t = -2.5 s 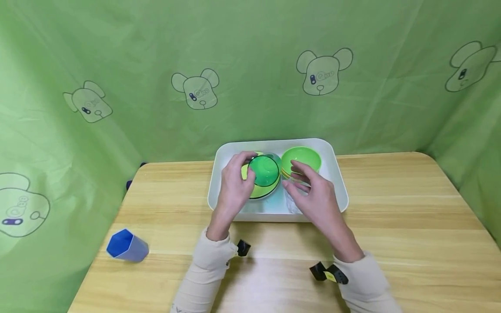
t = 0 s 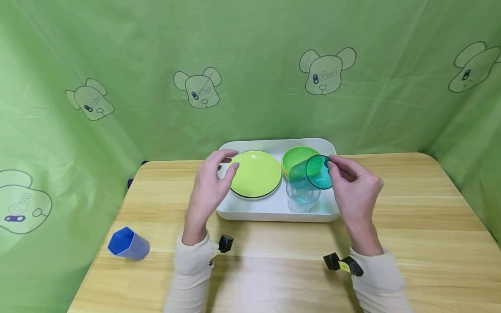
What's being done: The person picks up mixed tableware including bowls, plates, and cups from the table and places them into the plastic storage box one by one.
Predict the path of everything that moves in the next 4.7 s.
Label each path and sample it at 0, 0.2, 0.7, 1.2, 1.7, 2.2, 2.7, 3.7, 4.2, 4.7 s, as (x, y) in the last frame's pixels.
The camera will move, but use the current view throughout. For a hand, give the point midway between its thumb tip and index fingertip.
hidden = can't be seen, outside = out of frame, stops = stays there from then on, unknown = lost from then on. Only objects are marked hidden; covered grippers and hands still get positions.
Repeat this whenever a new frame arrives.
transparent teal cup: (311, 174) (310, 176) (306, 182) stops
left hand: (250, 159) (242, 160) (226, 158) (202, 163) (186, 175) (162, 194) (145, 204) (139, 224) (141, 230) (140, 228)
right hand: (341, 160) (340, 161) (333, 165) (329, 168) (329, 169) (328, 169) (329, 168) (338, 163) (348, 160) (356, 164)

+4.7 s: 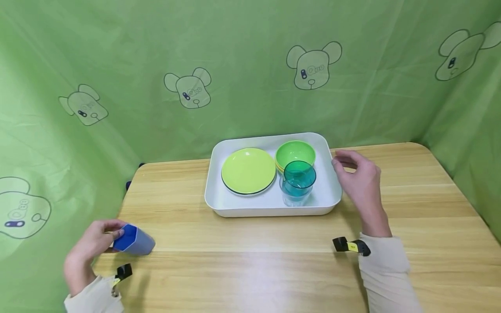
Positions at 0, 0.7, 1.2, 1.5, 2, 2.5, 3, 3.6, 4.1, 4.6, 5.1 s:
blue hexagonal cup: (134, 241) (138, 226) (136, 219) (136, 215) (138, 211) (148, 204) (164, 196) (181, 189) (194, 181) (203, 175) (212, 171)
left hand: (138, 228) (135, 220) (132, 214) (132, 209) (136, 205) (147, 195) (165, 186) (182, 178) (196, 171) (206, 165) (214, 161)
right hand: (346, 157) (343, 165) (345, 167) stops

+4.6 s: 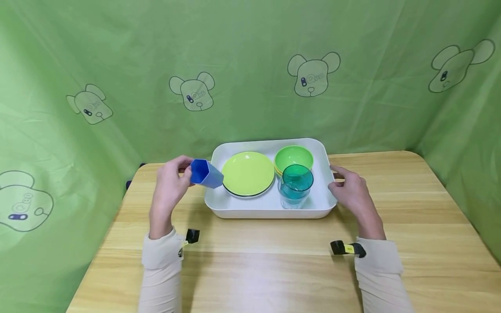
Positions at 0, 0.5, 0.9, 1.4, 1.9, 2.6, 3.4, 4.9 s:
blue hexagonal cup: (206, 174) (215, 170) (221, 168) (232, 171) (239, 169) (246, 169) (259, 174) (295, 172)
left hand: (207, 166) (215, 162) (221, 160) (232, 163) (238, 162) (246, 160) (263, 164) (243, 163)
right hand: (342, 173) (342, 173) (342, 173) (341, 174) (342, 173) (346, 159) (293, 171) (327, 159)

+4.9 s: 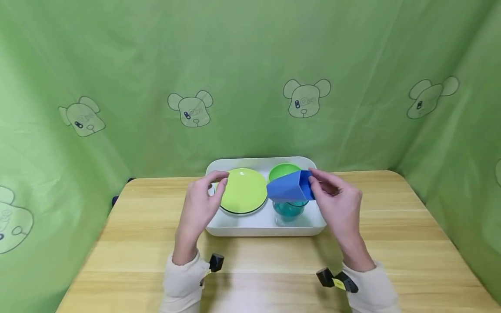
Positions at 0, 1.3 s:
left hand: (241, 178) (213, 189)

